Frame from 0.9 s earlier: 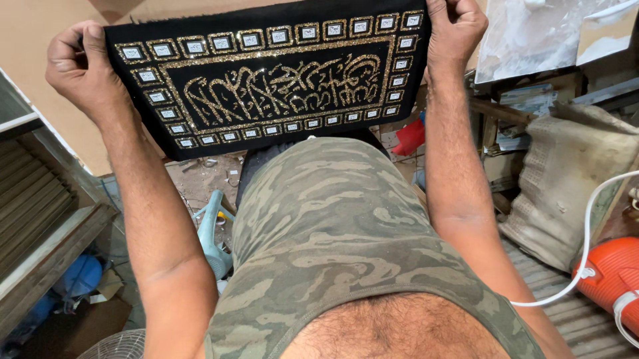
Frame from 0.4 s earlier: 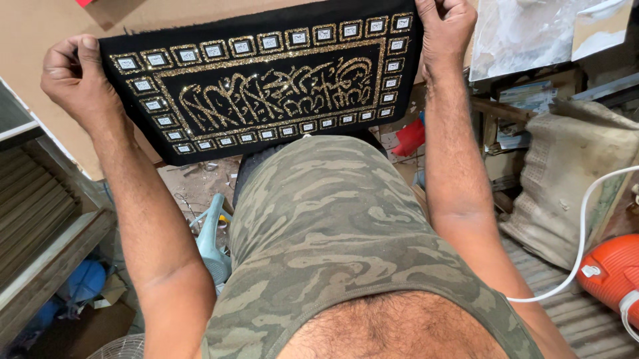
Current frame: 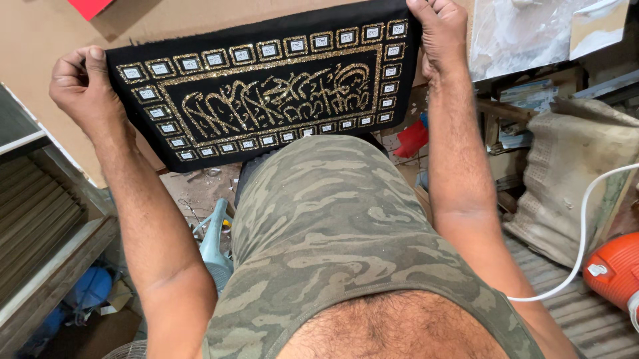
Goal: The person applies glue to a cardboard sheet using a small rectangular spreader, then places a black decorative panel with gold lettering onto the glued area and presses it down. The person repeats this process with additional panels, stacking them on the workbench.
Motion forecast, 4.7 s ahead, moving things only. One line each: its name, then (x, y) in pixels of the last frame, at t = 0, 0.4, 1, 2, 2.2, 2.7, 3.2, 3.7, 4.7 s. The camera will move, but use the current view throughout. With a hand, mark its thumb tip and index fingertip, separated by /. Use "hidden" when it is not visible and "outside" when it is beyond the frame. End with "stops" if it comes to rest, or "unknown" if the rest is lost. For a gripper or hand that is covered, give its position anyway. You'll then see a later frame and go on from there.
black panel with gold lettering: (273, 98) (277, 97) (258, 54) (297, 35) (300, 35) (310, 36) (279, 42) (274, 48) (272, 52)
left hand: (95, 46)/(96, 53) (98, 43)/(100, 51) (75, 58)/(78, 60) (3, 8)/(50, 3) outside outside (7, 24)/(65, 24) (224, 81)/(151, 40) (246, 64)/(190, 17)
right hand: outside/(413, 6) outside/(410, 9) (438, 16)/(426, 17) outside outside outside outside (347, 50)/outside (305, 52)/outside

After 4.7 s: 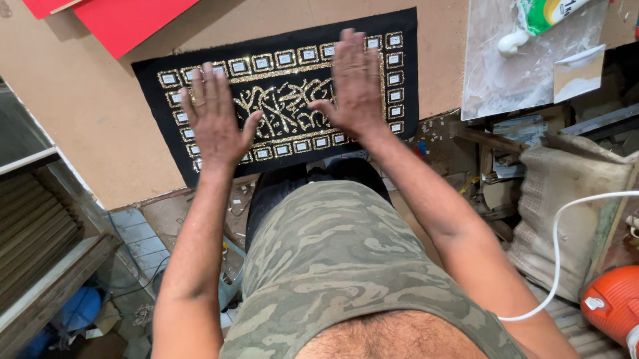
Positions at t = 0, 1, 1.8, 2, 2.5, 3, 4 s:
black panel with gold lettering: (286, 103) (293, 113) (326, 107) outside outside outside outside
small rectangular cardboard spreader: (578, 75) (578, 75) (578, 75) (578, 75) (578, 75) (578, 75) (499, 68)
left hand: (261, 109)/(218, 72) (247, 155)/(209, 154) (285, 154)/(276, 142) (281, 36)/(268, 17) outside (390, 69)/(390, 52) (385, 67)/(383, 51)
right hand: (313, 100)/(342, 43) (352, 156)/(362, 102) (481, 186)/(495, 166) (489, 199)/(495, 192) (459, 213)/(457, 213) (570, 96)/(566, 102) (510, 85)/(502, 68)

